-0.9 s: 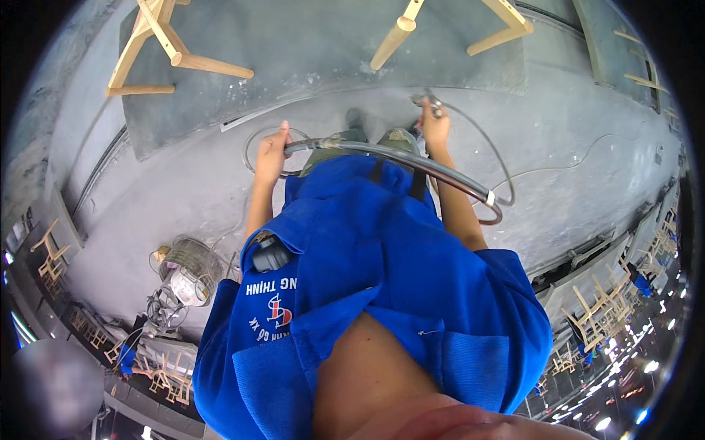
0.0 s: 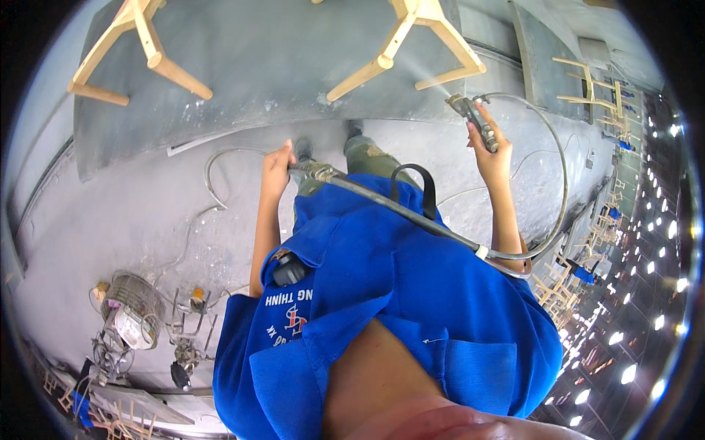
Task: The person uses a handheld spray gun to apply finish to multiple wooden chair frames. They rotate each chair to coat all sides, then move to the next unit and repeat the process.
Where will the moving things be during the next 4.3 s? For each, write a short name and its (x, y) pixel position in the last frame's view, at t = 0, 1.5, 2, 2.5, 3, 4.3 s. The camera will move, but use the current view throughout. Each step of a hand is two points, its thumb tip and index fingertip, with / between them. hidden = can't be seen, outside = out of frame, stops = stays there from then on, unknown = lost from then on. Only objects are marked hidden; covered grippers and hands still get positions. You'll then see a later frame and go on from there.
metal spray gun: (470, 114) (426, 87) (439, 112) (427, 86) (407, 75) (524, 117)
grey and brown spray hose bundle: (402, 211) (471, 143) (479, 139) (470, 130) (429, 127) (447, 154)
left hand: (287, 143)/(290, 167) (435, 125)/(422, 142) (441, 120)/(432, 137) (414, 115)/(413, 135) (375, 127)/(368, 148) (396, 65)/(379, 79)
right hand: (468, 129)/(474, 107) (439, 99)/(424, 83) (459, 105)/(436, 103) (446, 81)/(426, 80) (423, 93)/(408, 68) (532, 120)/(522, 108)

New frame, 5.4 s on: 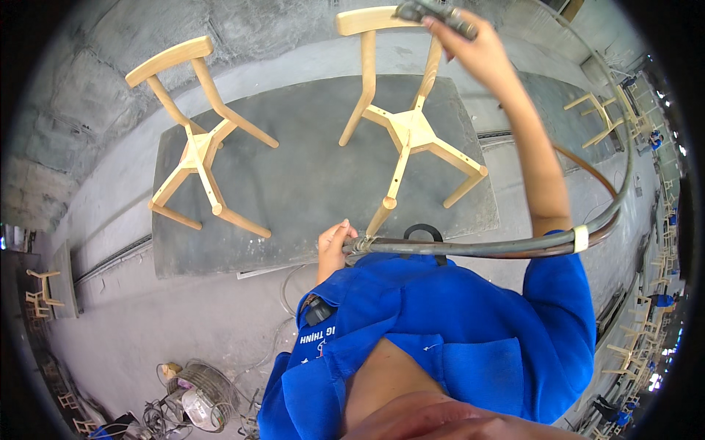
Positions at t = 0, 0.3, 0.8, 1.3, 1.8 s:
metal spray gun: (434, 14) (474, 18) (527, 29) (576, 82) (478, 176)
grey and brown spray hose bundle: (468, 249) (489, 211) (487, 248) (510, 254) (501, 240)
left hand: (343, 219)/(354, 235) (347, 215)/(359, 230) (369, 216)/(376, 234) (406, 227)/(414, 244) (454, 253)/(450, 262)
right hand: (424, 19)/(437, 35) outside/(523, 10) (522, 28)/(518, 38) (575, 85)/(568, 89) (478, 161)/(469, 172)

